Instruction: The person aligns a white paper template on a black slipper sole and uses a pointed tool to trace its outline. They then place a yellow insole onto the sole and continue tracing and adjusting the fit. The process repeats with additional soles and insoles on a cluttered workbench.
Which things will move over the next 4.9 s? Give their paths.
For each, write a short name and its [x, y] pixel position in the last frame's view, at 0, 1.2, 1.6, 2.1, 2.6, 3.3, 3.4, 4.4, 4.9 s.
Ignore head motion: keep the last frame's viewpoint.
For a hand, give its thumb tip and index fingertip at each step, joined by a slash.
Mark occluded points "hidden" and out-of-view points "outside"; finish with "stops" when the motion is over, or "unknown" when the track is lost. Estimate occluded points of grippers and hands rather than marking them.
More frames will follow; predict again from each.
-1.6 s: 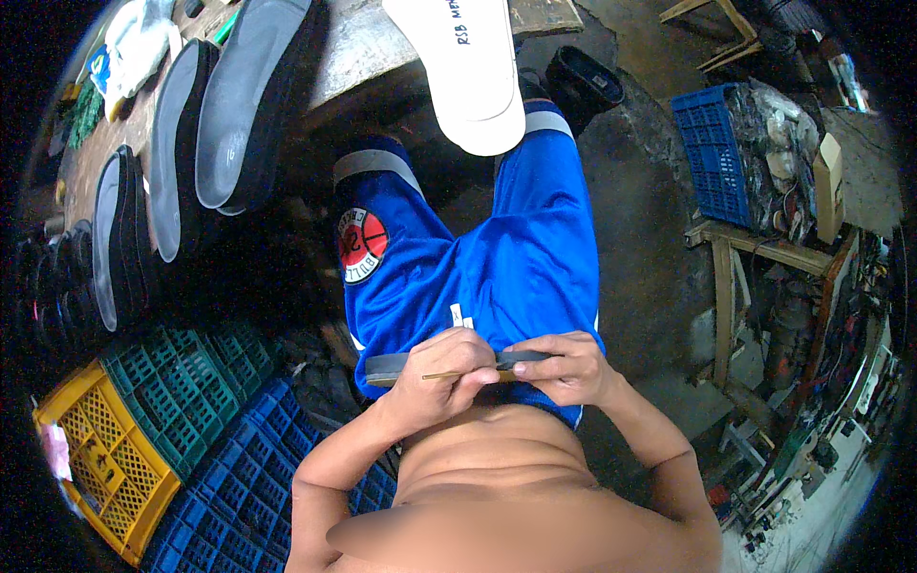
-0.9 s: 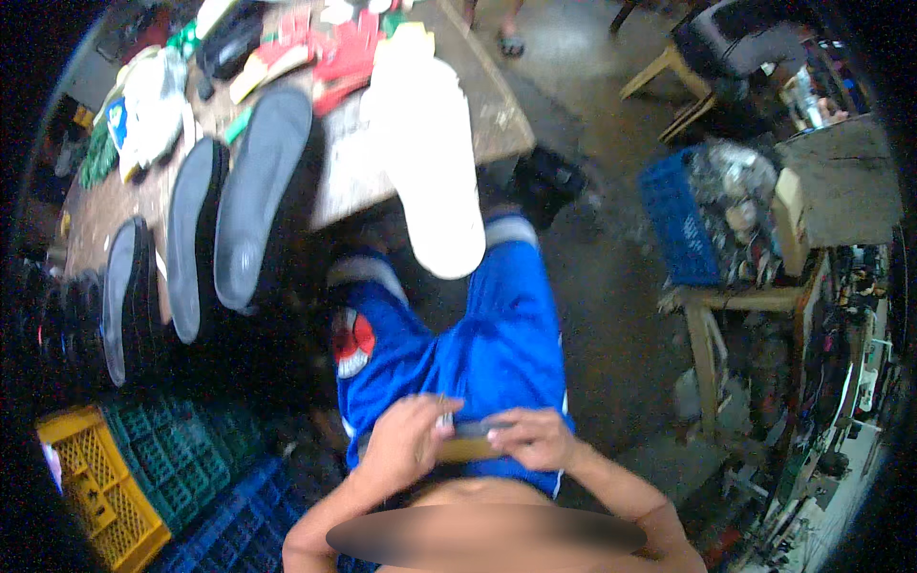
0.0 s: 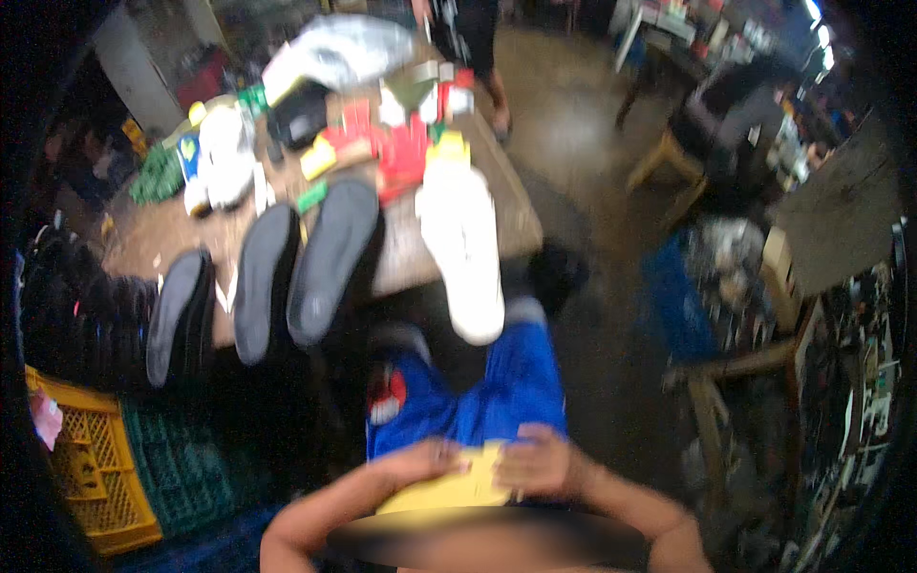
black slipper sole: [458, 456] [451, 488] [456, 484] [452, 451] [173, 299] stops
white and yellow insole template: [451, 483] hidden hidden hidden [459, 446] [485, 433] [483, 426] [401, 160] [453, 163]
stack of white insole templates: [461, 246] [461, 246] [461, 246] [461, 246] [461, 246] [461, 246] [461, 246] [403, 139] [462, 148]
thin pointed tracing tool: hidden [463, 484] [472, 474] [400, 462] [413, 473] [435, 489] [431, 486] hidden hidden
left hand: [472, 468]/[477, 469] [488, 482]/[486, 481] [483, 495]/[488, 472] [419, 452]/[418, 439] [154, 301]/[152, 303] [458, 470]/[456, 457] [455, 467]/[454, 457] [397, 231]/[392, 209] [427, 223]/[414, 196]
right hand: [511, 492]/[493, 483] [507, 489]/[494, 475] [507, 483]/[506, 467] [513, 446]/[505, 435] [511, 430]/[503, 417] [542, 391]/[521, 378] [547, 388]/[522, 371] [419, 240]/[432, 207] [456, 226]/[472, 195]

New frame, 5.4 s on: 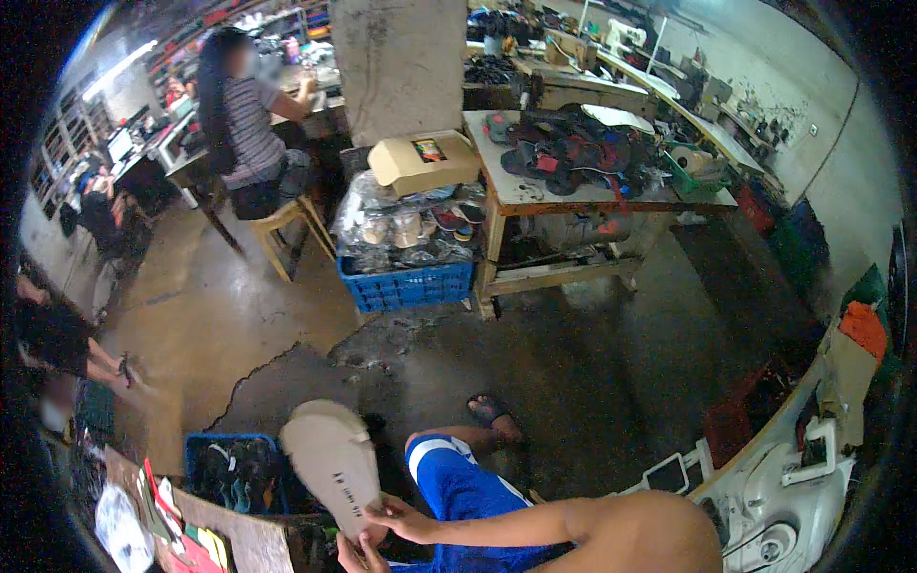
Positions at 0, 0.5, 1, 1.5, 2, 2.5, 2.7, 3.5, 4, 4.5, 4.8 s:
white and yellow insole template: [338, 470] [696, 174] [707, 176] hidden hidden hidden hidden hidden hidden hidden hidden
stack of white insole templates: [330, 458] [702, 171] [712, 173] hidden hidden hidden hidden hidden hidden hidden hidden
left hand: [365, 533]/[355, 525] [656, 185]/[655, 185] [691, 199]/[688, 182] [387, 470]/[400, 472] outside outside outside outside outside outside outside
right hand: [364, 511]/[357, 502] [500, 423]/[478, 426] [495, 399]/[477, 403] [466, 505]/[469, 498] [490, 551]/[496, 533] [447, 543]/[447, 525] [444, 539]/[442, 523] outside outside outside outside

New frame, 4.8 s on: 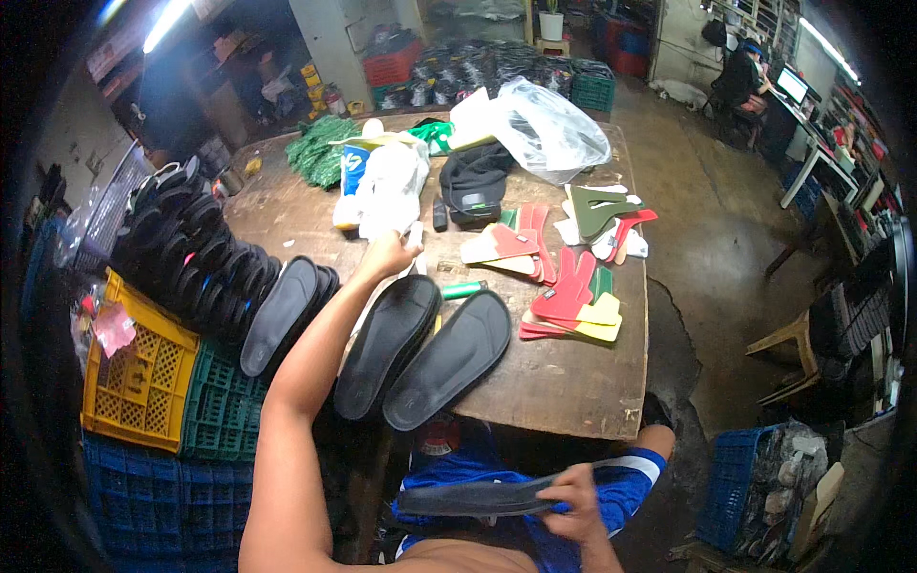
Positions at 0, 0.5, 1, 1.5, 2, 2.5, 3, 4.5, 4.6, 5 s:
thin pointed tracing tool: hidden hidden hidden hidden hidden hidden [490, 426] hidden hidden [477, 403]
black slipper sole: [487, 499] [562, 394] [562, 395] [558, 401] [578, 401] [595, 410] [596, 411] [592, 408] [594, 408] [579, 400]
tapered yellow and white template strip: hidden hidden hidden [399, 231] [505, 365] [579, 408] stops
left hand: [419, 252]/[403, 250] [408, 235]/[403, 231] [408, 246]/[415, 235] [393, 237]/[399, 232] [449, 371]/[449, 360] [521, 407]/[527, 396] [520, 414]/[527, 403] [521, 408]/[525, 391] [520, 408]/[522, 391] [481, 379]/[495, 386]
right hand: [538, 515]/[540, 495] [615, 418]/[633, 396] [615, 421]/[634, 398] [606, 428]/[620, 404] [605, 416]/[632, 389] [601, 424]/[625, 404] [611, 418]/[628, 417] [544, 415]/[552, 400] stops

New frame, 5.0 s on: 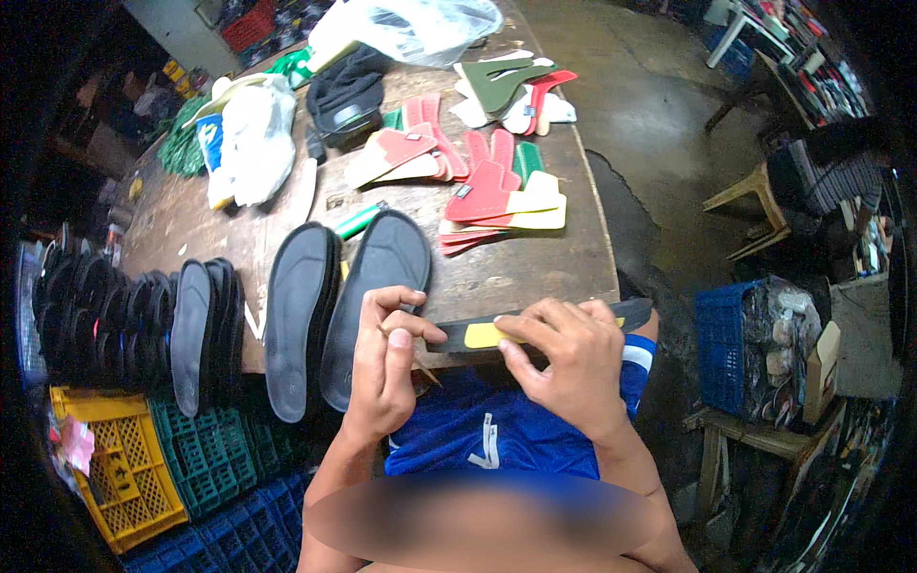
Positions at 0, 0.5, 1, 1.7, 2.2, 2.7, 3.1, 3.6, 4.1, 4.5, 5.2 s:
thin pointed tracing tool: [413, 361] [424, 346] [427, 348] [482, 286] hidden hidden hidden hidden [579, 269] [438, 264] [418, 279]
black slipper sole: [539, 327] [540, 326] [540, 328] [533, 331] [633, 337] [615, 311] [693, 310] [568, 323] [546, 321] [515, 320] [515, 337]
tapered yellow and white template strip: [542, 331] [541, 326] [541, 325] [531, 327] [492, 274] stops
wavy yellow and white template strip: [302, 196] [302, 196] [302, 196] [302, 196] [302, 196] [313, 180] [322, 172] [278, 180] [562, 317] [520, 318] [522, 336]
left hand: [405, 333]/[429, 331] [425, 355]/[433, 341] [446, 349]/[443, 340] [503, 339]/[496, 314] [459, 288]/[454, 278] [320, 181]/[296, 176] [335, 196]/[309, 196] [285, 166]/[278, 126] [549, 318]/[560, 297] [456, 328]/[459, 285] [459, 338]/[437, 291]
right hand: [509, 346]/[506, 328] [514, 344]/[498, 320] [515, 343]/[497, 319] [532, 350]/[530, 306] [686, 367]/[727, 325] [680, 321]/[701, 283] [656, 321]/[718, 263] [485, 358]/[458, 318] [577, 334]/[602, 276] [561, 338]/[576, 302] [580, 344]/[594, 309]

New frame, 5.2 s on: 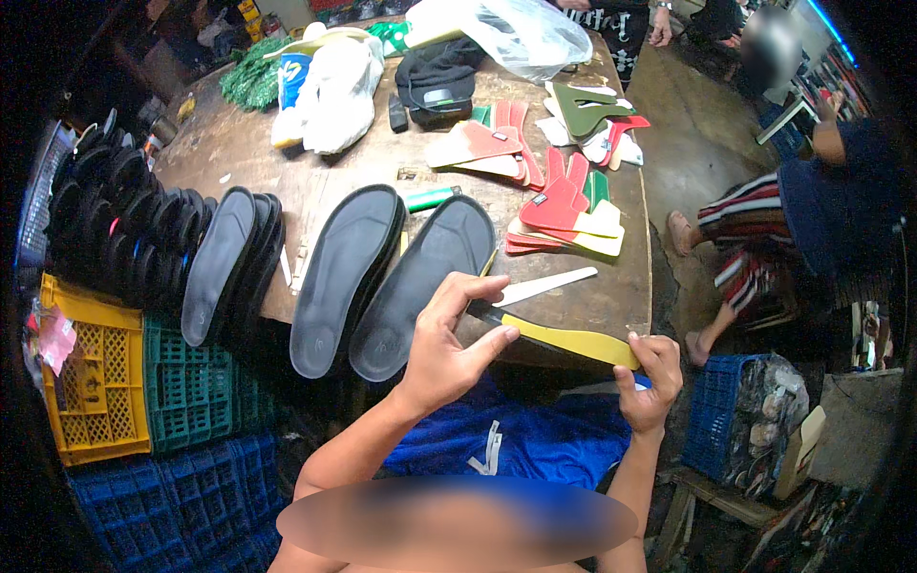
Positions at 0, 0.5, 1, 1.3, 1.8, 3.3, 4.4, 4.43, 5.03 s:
thin pointed tracing tool: [487, 266] [493, 261] [498, 260] [492, 258] [476, 277] [607, 303] [453, 320] [468, 333] hidden
black slipper sole: [559, 344] [562, 346] [560, 346] [559, 349] [566, 345] [553, 334] [634, 296] stops
black slipper sole: [421, 282] [421, 282] [421, 282] [421, 282] [421, 282] [421, 282] [421, 282] [421, 282] [436, 268]
wavy yellow and white template strip: [570, 342] [573, 342] [575, 340] [577, 337] [584, 337] [567, 337] [475, 391] [490, 402] [538, 430]
left hand: [510, 332]/[503, 282] [523, 335]/[512, 277] [519, 331]/[511, 276] [509, 330]/[505, 281] [509, 322]/[503, 242] [595, 349]/[608, 330] [452, 359]/[458, 354] [468, 376]/[474, 370] [423, 346]/[398, 282]
right hand: [611, 364]/[630, 335] [618, 375]/[635, 346] [615, 373]/[632, 348] [617, 365]/[639, 344] [604, 358]/[621, 346] [602, 363]/[624, 339] [512, 406]/[531, 375] [489, 420]/[503, 384] [561, 412]/[560, 417]

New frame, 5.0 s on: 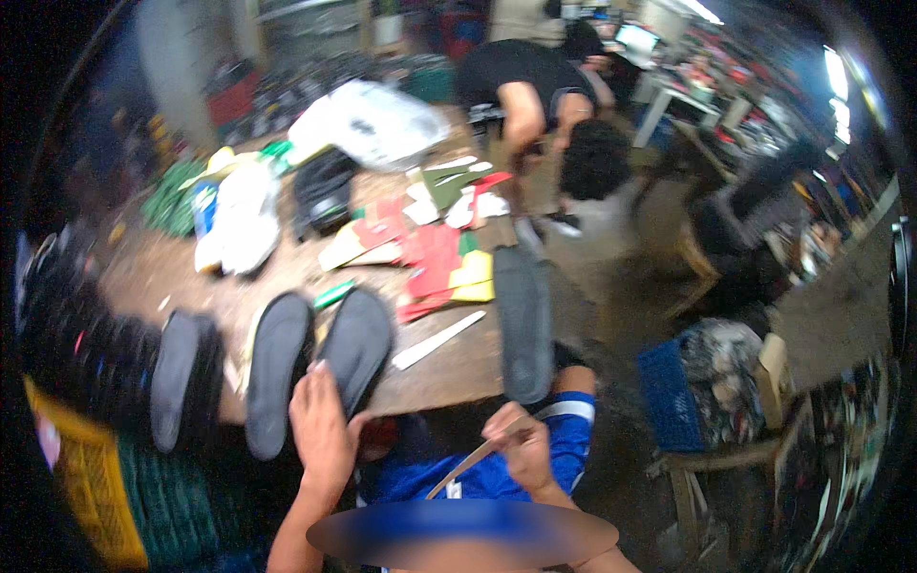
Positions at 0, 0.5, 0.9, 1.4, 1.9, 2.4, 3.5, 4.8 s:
thin pointed tracing tool: hidden hidden hidden [470, 426] hidden hidden [426, 482] [427, 489]
black slipper sole: [351, 351] [358, 363] [419, 485] [443, 477] [447, 496] [449, 488] [459, 488] [462, 495]
tapered yellow and white template strip: [437, 340] [437, 340] [437, 340] [437, 340] [437, 340] [438, 340] [452, 492] [459, 496]
wavy yellow and white template strip: [476, 457] [473, 455] [452, 489] [472, 468] [341, 338] [332, 367] stops
left hand: [360, 420]/[323, 368] [359, 431]/[321, 374] [382, 532]/[408, 501] [468, 465]/[469, 441] [354, 339]/[346, 314] [419, 368]/[418, 342] [427, 507]/[436, 496] [434, 516]/[438, 495]
right hand: [490, 436]/[492, 442] [485, 430]/[486, 433] [459, 475]/[465, 468] [468, 463]/[472, 464] [516, 456]/[511, 476] [505, 438]/[498, 440] [484, 488]/[493, 461] [487, 484]/[503, 473]

